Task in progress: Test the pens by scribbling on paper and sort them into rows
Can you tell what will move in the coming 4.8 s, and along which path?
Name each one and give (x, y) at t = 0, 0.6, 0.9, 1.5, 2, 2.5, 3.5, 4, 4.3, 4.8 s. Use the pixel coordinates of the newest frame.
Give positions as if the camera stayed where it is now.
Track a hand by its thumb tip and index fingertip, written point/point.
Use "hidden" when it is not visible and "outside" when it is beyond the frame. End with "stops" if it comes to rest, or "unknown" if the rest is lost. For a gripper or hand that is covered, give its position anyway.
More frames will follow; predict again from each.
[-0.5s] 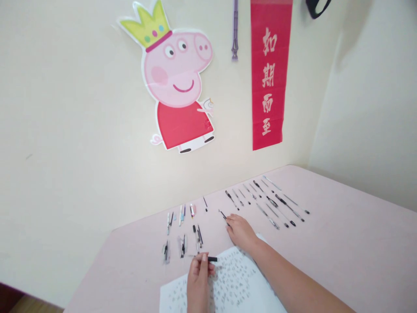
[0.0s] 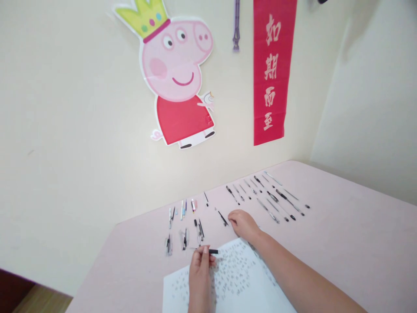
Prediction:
clear pen with black grip: (205, 250) (206, 251) (206, 250) (197, 249) (187, 251) (182, 253) stops
black ink refill: (223, 218) (224, 218) (225, 216) (231, 215) (216, 229) (217, 231) stops
left hand: (207, 245)/(209, 247) (208, 245)/(210, 248) (209, 245)/(210, 248) (202, 245)/(203, 245) (193, 251)/(192, 246) (188, 250)/(185, 247) stops

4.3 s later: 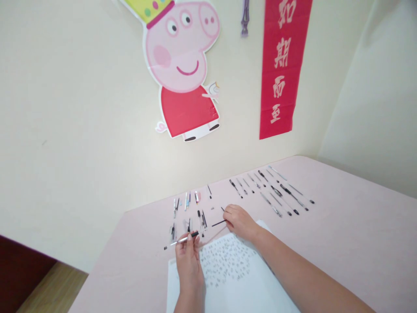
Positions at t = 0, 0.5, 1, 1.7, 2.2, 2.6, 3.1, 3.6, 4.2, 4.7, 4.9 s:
clear pen with black grip: (183, 240) (183, 240) (184, 240) (181, 242) (182, 242) (181, 242) (193, 238) stops
black ink refill: (219, 223) (220, 223) (220, 222) (217, 226) (217, 226) (217, 226) (211, 231) (211, 231) hidden hidden hidden
left hand: (190, 236)/(188, 235) (190, 234)/(189, 235) (190, 234)/(189, 235) (187, 237)/(187, 239) (187, 237)/(187, 239) (188, 235)/(188, 238) (201, 235)/(198, 232) stops
right hand: (228, 220)/(226, 223) (228, 219)/(227, 223) (227, 219)/(226, 222) (226, 222)/(225, 226) (225, 223)/(225, 227) (224, 224)/(223, 226) (216, 230)/(211, 222) (216, 226)/(213, 224) (216, 213)/(215, 214) stops

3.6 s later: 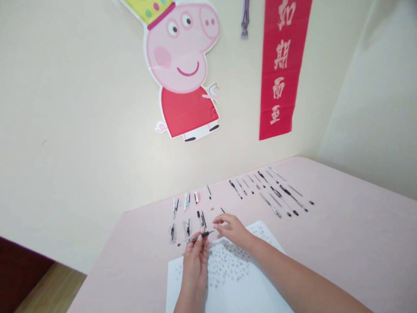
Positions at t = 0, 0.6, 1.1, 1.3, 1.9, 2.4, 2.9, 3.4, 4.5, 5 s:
small silver pen tip cone: (212, 209) (212, 209) (211, 208) (211, 210) (213, 219) (218, 228) (215, 230) (217, 231) stops
right hand: (216, 227)/(213, 225) (216, 214)/(215, 215) (213, 214)/(213, 215) (214, 216)/(214, 217) (217, 222)/(212, 222) (218, 228)/(220, 229) (216, 232)/(218, 230) (217, 233)/(218, 231) (216, 235)/(216, 234) (215, 233)/(218, 237)

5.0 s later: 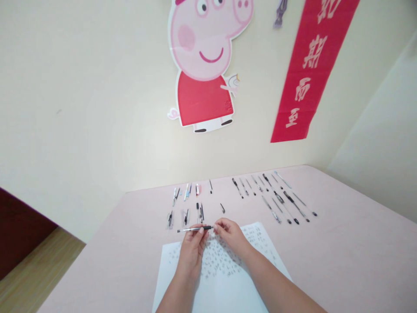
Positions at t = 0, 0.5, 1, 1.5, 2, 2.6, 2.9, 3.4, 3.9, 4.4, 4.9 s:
clear pen with black grip: (196, 230) (196, 229) (196, 229) (196, 229) (196, 229) (198, 229) (201, 233) (236, 221) (238, 250) (236, 263) (235, 265)
left hand: (204, 228)/(201, 226) (205, 228)/(201, 226) (204, 228)/(200, 226) (205, 228)/(201, 226) (206, 228)/(201, 226) (207, 229)/(204, 226) (210, 233)/(208, 230) (210, 234)/(206, 222) (209, 233)/(207, 226) (217, 247)/(220, 241) (217, 250)/(222, 243)
right hand: (213, 226)/(215, 231) (212, 229)/(214, 228) (212, 227)/(214, 228) (213, 227)/(214, 228) (213, 227)/(214, 231) (216, 228)/(211, 223) (213, 231)/(209, 227) (223, 222)/(221, 223) (222, 265)/(222, 266) (226, 275)/(221, 277) (226, 275)/(222, 279)

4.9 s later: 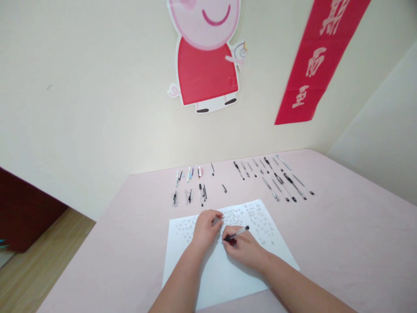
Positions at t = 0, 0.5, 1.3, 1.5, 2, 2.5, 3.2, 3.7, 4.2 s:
clear pen with black grip: (237, 234) (236, 233) (237, 232) (237, 232) (237, 233) (238, 232) (243, 226) (247, 228) hidden
right hand: (228, 242)/(224, 245) (230, 242)/(225, 246) (230, 241)/(225, 243) (230, 241)/(226, 244) (230, 242)/(226, 246) (231, 242)/(227, 245) (230, 234)/(226, 234) (232, 215)/(227, 213) unknown

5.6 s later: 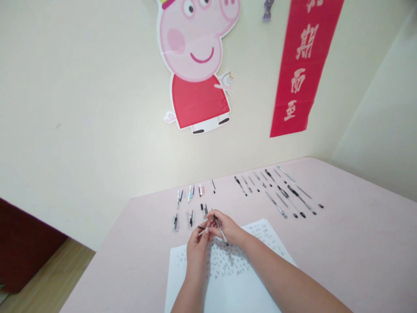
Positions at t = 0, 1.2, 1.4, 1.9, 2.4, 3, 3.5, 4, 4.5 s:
clear pen with black grip: (222, 231) (224, 214) (223, 215) (222, 218) (221, 219) (221, 219) (222, 219) (222, 217) (222, 208)
pen cap with black clip: (203, 230) (206, 232) (209, 232) (211, 231) (211, 233) (211, 233) (212, 232) (211, 230) (210, 218)
left hand: (209, 228)/(210, 223) (212, 232)/(210, 228) (213, 234)/(213, 229) (215, 234)/(216, 230) (214, 235)/(216, 230) (215, 235)/(216, 231) (216, 234)/(218, 231) (215, 231)/(217, 230) (212, 229)/(207, 222)
right hand: (207, 230)/(206, 219) (212, 214)/(219, 220) (215, 209)/(217, 222) (218, 206)/(209, 222) (217, 208)/(207, 224) (216, 210)/(207, 225) (216, 210)/(208, 227) (221, 207)/(220, 210) (231, 198)/(229, 200)

